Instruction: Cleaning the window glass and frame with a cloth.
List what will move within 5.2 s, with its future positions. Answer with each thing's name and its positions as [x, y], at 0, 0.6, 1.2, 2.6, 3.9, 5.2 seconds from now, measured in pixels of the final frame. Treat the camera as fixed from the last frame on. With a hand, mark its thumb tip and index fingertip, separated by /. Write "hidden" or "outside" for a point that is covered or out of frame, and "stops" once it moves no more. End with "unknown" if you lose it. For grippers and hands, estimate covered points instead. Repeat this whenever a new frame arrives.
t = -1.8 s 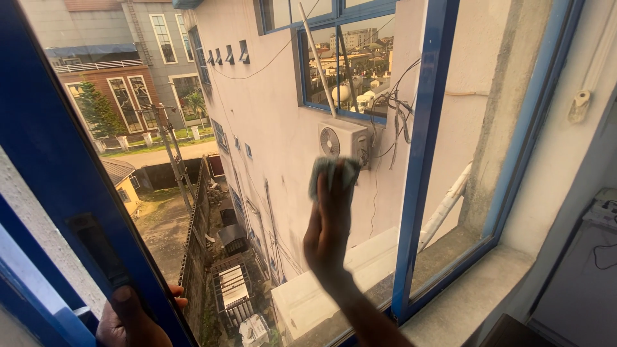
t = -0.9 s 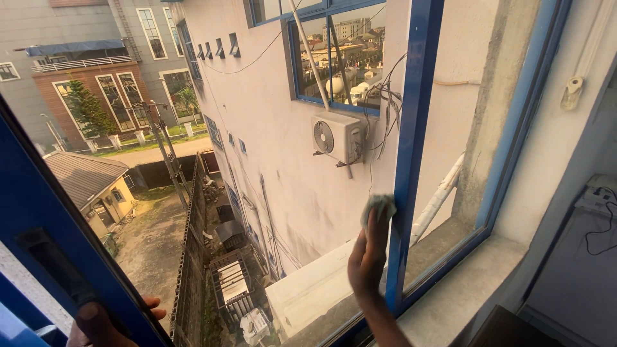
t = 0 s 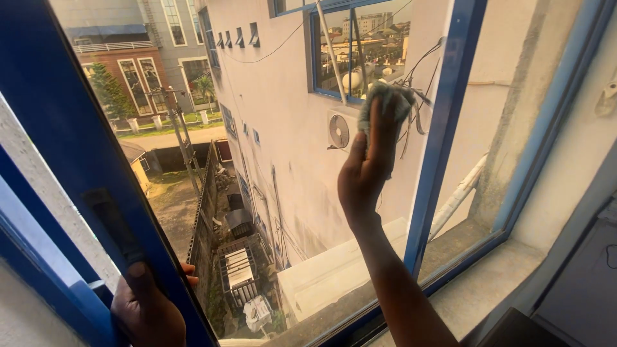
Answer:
grey-green cleaning cloth: [386, 106] [393, 190] [389, 193] [289, 182] [242, 277] [254, 302]
blue-framed sliding window pane: [270, 145] [268, 150] [267, 138] [274, 140] [281, 136] [267, 197]
left hand: [131, 268]/[162, 262] [126, 267]/[160, 262] [130, 265]/[164, 262] [136, 267]/[173, 264] [134, 266]/[171, 261] [132, 268]/[167, 250]
right hand: [363, 136]/[376, 102] [374, 214]/[384, 193] [371, 209]/[387, 187] [271, 201]/[264, 168] [239, 309]/[213, 292] [253, 325]/[223, 318]

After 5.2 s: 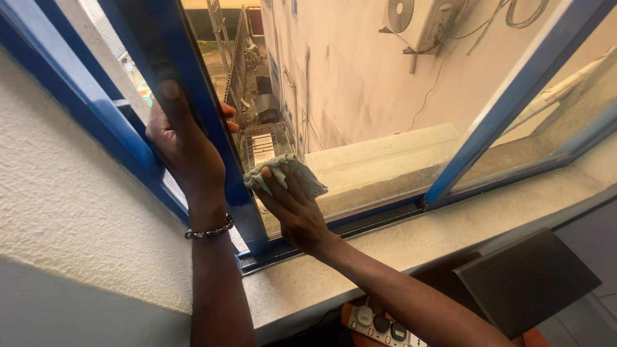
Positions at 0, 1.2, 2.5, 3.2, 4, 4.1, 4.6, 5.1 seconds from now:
grey-green cleaning cloth: [286, 177] [275, 159] [264, 99] [285, 192] [277, 162] [278, 168] [296, 185] [307, 64]
blue-framed sliding window pane: [333, 48] [348, 6] [354, 25] [351, 14] [355, 26] [355, 25] [341, 26] [345, 52]
right hand: [282, 198]/[255, 185] [269, 187]/[243, 163] [238, 136]/[222, 104] [276, 216]/[255, 198] [262, 189]/[242, 166] [265, 194]/[244, 174] [288, 204]/[261, 194] [293, 100]/[268, 66]

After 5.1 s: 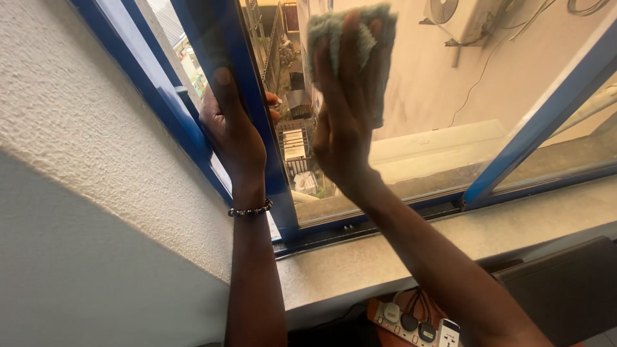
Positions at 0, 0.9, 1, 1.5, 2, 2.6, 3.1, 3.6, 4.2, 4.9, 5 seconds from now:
grey-green cleaning cloth: [352, 56] [325, 216] [328, 220] [347, 226] [409, 213] [447, 199] [438, 239] [417, 247] [466, 202] [406, 210] [400, 221]
blue-framed sliding window pane: [390, 43] [390, 59] [391, 58] [382, 68] [373, 73] [365, 80] [367, 84] [369, 81] [372, 69] stops
left hand: [220, 81]/[253, 83] [221, 97]/[250, 99] [220, 101]/[251, 99] [227, 101]/[244, 78] [223, 106]/[231, 71] [216, 104]/[238, 81] [216, 113]/[232, 83] [221, 110]/[238, 86] [224, 114]/[237, 85] [220, 118]/[243, 96] [219, 119]/[241, 95]
right hand: [336, 91]/[316, 58] [322, 236]/[300, 220] [320, 239]/[303, 223] [338, 240]/[328, 237] [405, 223]/[389, 223] [467, 211]/[446, 201] [452, 239]/[450, 223] [427, 245]/[430, 230] [463, 211]/[473, 198] [413, 220]/[406, 205] [415, 225]/[405, 212]

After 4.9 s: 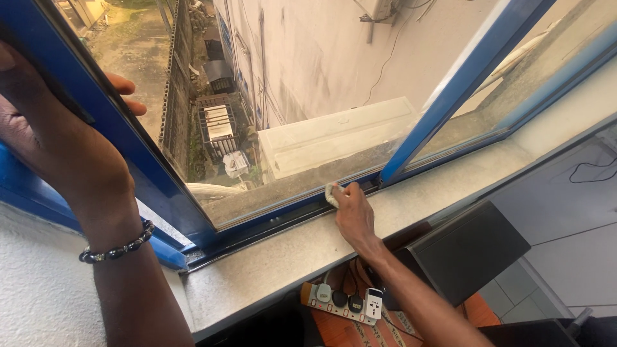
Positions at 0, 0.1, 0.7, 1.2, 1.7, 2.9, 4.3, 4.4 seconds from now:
grey-green cleaning cloth: [334, 194] [328, 206] [366, 185] [306, 203] [246, 224] [298, 202] [244, 226] [241, 224]
blue-framed sliding window pane: [265, 43] [266, 47] [267, 61] [252, 67] [256, 66] [275, 62] [251, 74] [255, 66]
left hand: [33, 114]/[93, 80] [31, 116]/[89, 78] [40, 116]/[83, 65] [35, 106]/[68, 55] [27, 89]/[92, 52] [86, 57]/[136, 45] [85, 71]/[131, 52] [89, 68]/[132, 53]
right hand: [340, 204]/[333, 189] [342, 207]/[332, 196] [366, 191]/[362, 183] [308, 211]/[304, 205] [253, 233]/[246, 223] [299, 205]/[297, 196] [246, 237]/[241, 226] [241, 234]/[236, 221]

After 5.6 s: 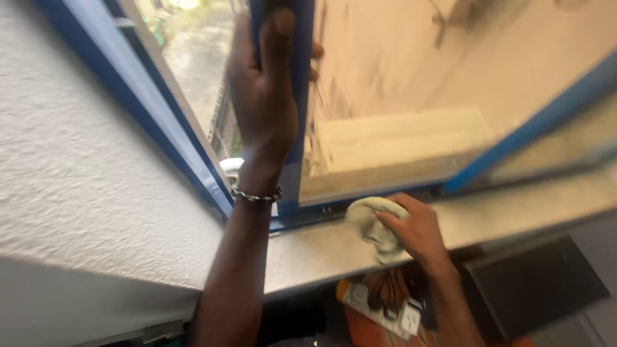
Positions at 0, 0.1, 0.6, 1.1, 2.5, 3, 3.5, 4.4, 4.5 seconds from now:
grey-green cleaning cloth: [377, 226] [396, 212] [401, 198] [461, 182] [415, 183] [435, 189] [407, 184] [314, 220] [316, 225]
blue-framed sliding window pane: [424, 43] [433, 35] [434, 40] [442, 46] [465, 37] [456, 35] [459, 31] [452, 38] [445, 37]
left hand: [282, 20]/[297, 15] [285, 18]/[300, 12] [275, 14]/[293, 3] [280, 18]/[299, 6] [294, 11]/[310, 0] [293, 15]/[308, 9] [293, 12]/[307, 5] [273, 6]/[293, 8] [271, 6]/[291, 9]
right hand: [385, 204]/[388, 196] [401, 202]/[401, 189] [411, 193]/[415, 192] [453, 188]/[478, 171] [418, 193]/[417, 179] [427, 188]/[438, 174] [405, 181]/[406, 178] [312, 208]/[309, 201] [309, 215]/[308, 207]

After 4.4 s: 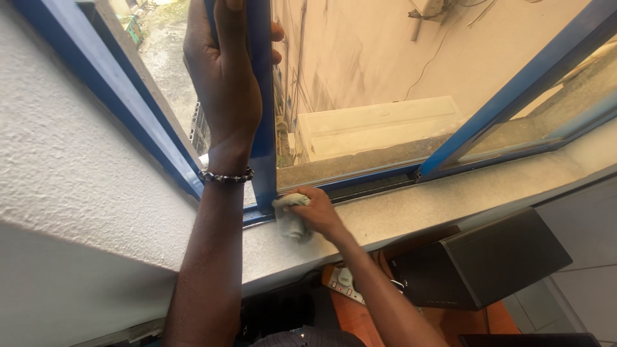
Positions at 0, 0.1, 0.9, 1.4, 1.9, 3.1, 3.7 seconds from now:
grey-green cleaning cloth: [292, 216] [294, 221] [284, 212] [270, 205] [271, 148] outside [289, 85]
blue-framed sliding window pane: [395, 39] [390, 38] [397, 20] outside outside outside outside
left hand: [231, 11]/[253, 12] [228, 11]/[252, 13] [229, 12]/[251, 6] [235, 12]/[257, 23] [223, 24]/[259, 32] [205, 87]/[252, 74] [209, 78]/[260, 75]
right hand: [290, 204]/[287, 198] [287, 211]/[285, 204] [282, 206]/[286, 195] [259, 213]/[283, 196] [259, 156]/[288, 143] outside [278, 126]/[269, 112]

